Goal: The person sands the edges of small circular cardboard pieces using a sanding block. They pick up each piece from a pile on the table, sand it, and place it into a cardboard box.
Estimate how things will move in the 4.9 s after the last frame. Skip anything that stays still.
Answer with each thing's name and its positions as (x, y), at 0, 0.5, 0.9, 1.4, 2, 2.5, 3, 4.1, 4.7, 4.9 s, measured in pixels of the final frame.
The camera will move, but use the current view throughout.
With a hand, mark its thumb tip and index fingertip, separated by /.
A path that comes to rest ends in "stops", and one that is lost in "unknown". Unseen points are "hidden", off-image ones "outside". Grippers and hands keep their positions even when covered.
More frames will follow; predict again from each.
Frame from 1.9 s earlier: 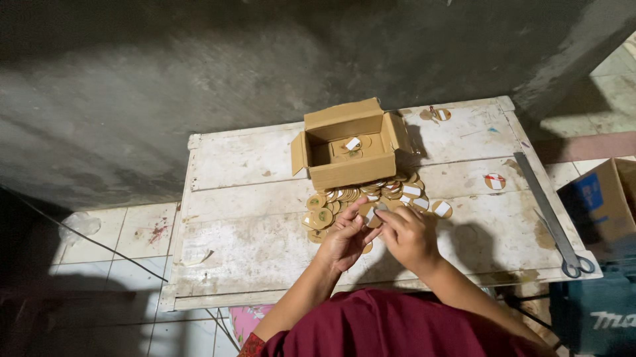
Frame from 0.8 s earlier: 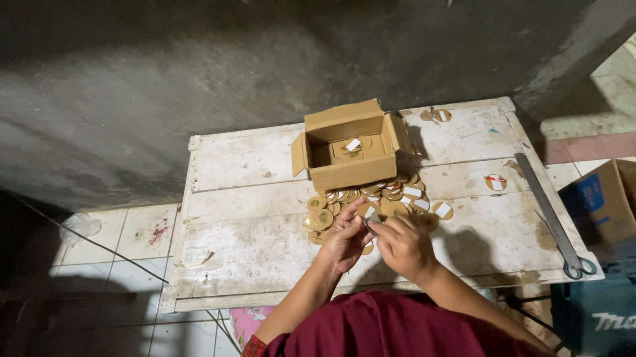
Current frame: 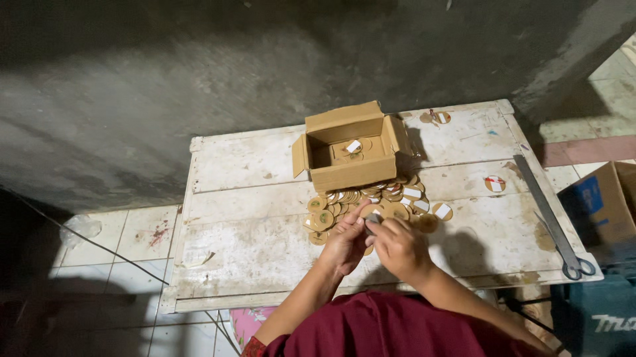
small gray sanding block: (373, 220) (380, 206) (372, 216) (381, 205) (382, 205) (379, 211) (376, 216) (369, 224) (368, 224) (380, 209)
right hand: (376, 230)/(368, 226) (387, 218)/(377, 210) (378, 225)/(368, 216) (387, 217)/(375, 207) (385, 220)/(375, 207) (383, 224)/(371, 213) (383, 227)/(370, 216) (376, 234)/(362, 227) (375, 234)/(364, 231) (385, 223)/(373, 217)

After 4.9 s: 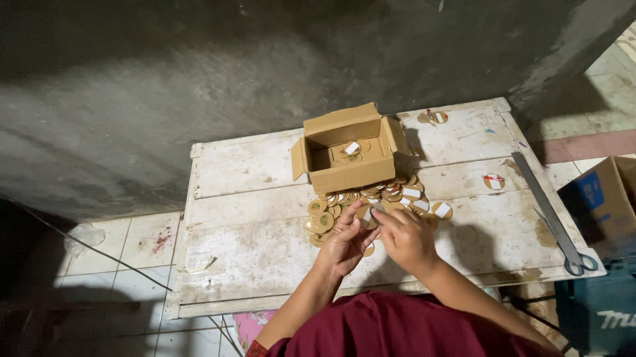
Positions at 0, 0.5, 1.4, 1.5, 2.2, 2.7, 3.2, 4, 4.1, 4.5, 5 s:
left hand: (359, 219)/(361, 201) (358, 217)/(360, 197) (359, 216)/(361, 197) (358, 216)/(360, 196) (361, 217)/(364, 196) (364, 218)/(366, 197) (371, 221)/(372, 201) (375, 225)/(378, 204) (373, 221)/(380, 204) (373, 227)/(379, 214) (372, 227)/(378, 228)
right hand: (384, 222)/(372, 217) (378, 233)/(365, 227) (383, 231)/(370, 225) (383, 226)/(372, 219) (380, 230)/(367, 223) (388, 218)/(376, 211) (387, 219)/(377, 208) (385, 219)/(373, 211) (377, 230)/(366, 222) (384, 223)/(374, 217) (380, 228)/(365, 221)

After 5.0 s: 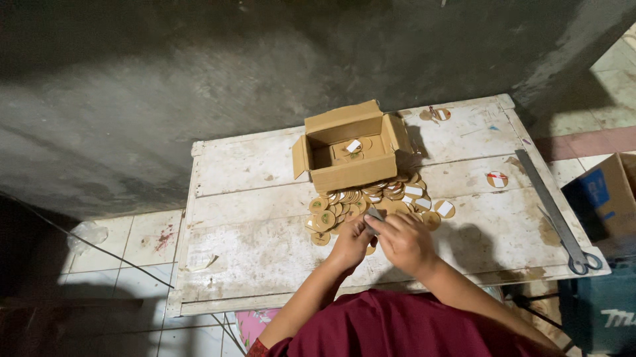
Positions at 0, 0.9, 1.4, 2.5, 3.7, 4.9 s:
small gray sanding block: (373, 216) (382, 207) (377, 215) (378, 216) (375, 216) (371, 225)
left hand: (374, 226)/(379, 227) (382, 226)/(387, 217) (376, 222)/(382, 204) (364, 215)/(377, 196) (362, 216)/(370, 200) (360, 214)/(364, 196)
right hand: (382, 227)/(366, 220) (390, 218)/(374, 210) (381, 226)/(369, 218) (385, 229)/(371, 220) (380, 229)/(369, 220) (377, 234)/(367, 228)

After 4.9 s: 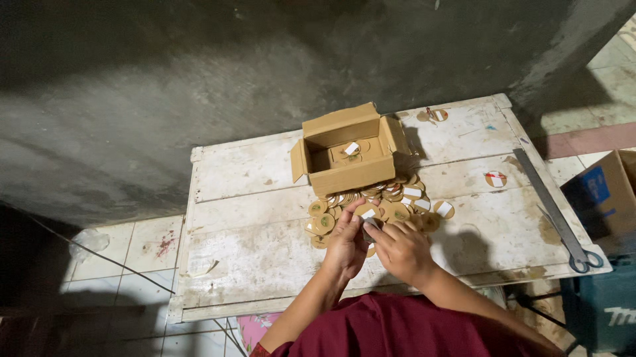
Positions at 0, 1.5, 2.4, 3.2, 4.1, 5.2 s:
small gray sanding block: (370, 226) (372, 219) (372, 223) (378, 212) (377, 210) (379, 206)
left hand: (359, 215)/(363, 197) (378, 223)/(382, 206) (359, 216)/(366, 211) (372, 222)/(375, 208) (366, 221)/(370, 215) (366, 227)/(368, 205)
right hand: (377, 235)/(366, 229) (378, 229)/(362, 220) (375, 228)/(374, 223) (384, 226)/(373, 217) (385, 219)/(373, 213) (386, 222)/(374, 210)

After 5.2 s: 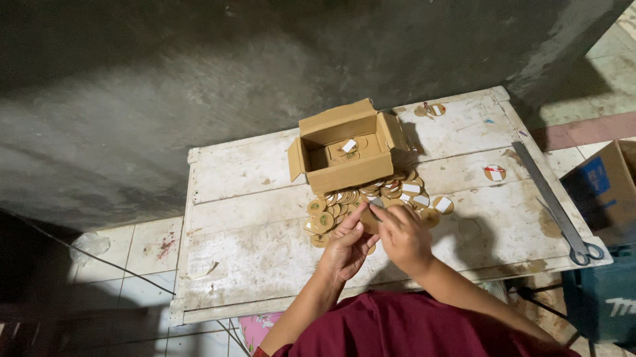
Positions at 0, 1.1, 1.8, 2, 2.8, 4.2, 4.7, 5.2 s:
small gray sanding block: (376, 204) (378, 206) (373, 216) (377, 209) (377, 203) (380, 208) (375, 217) (370, 216)
right hand: (384, 220)/(371, 208) (386, 217)/(372, 209) (382, 227)/(370, 222) (383, 220)/(373, 215) (386, 214)/(371, 205) (386, 219)/(373, 211) (381, 229)/(369, 222) (380, 229)/(366, 224)

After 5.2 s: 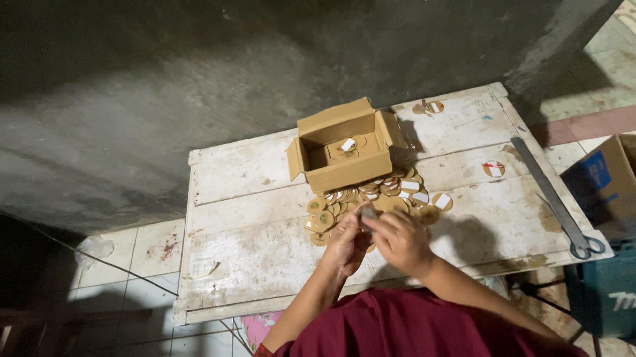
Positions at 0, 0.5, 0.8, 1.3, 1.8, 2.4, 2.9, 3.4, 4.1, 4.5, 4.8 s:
small gray sanding block: (368, 214) (368, 215) (369, 212) (374, 207) (376, 202) (372, 203) (364, 216) (367, 219) (365, 211) (384, 206) (383, 211)
left hand: (355, 215)/(366, 202) (370, 223)/(377, 214) (370, 231)/(378, 218) (369, 227)/(378, 219) (373, 224)/(382, 214) (362, 214)/(375, 202) (356, 212)/(365, 194) (354, 209)/(361, 195) (360, 212)/(369, 201) (359, 214)/(367, 211) (358, 213)/(363, 219)
right hand: (378, 226)/(364, 222) (378, 227)/(364, 222) (379, 224)/(366, 219) (383, 220)/(368, 213) (384, 215)/(372, 205) (381, 217)/(368, 207) (371, 230)/(358, 221) (374, 229)/(362, 220) (374, 222)/(362, 213) (375, 210)/(380, 212) (369, 216)/(377, 222)

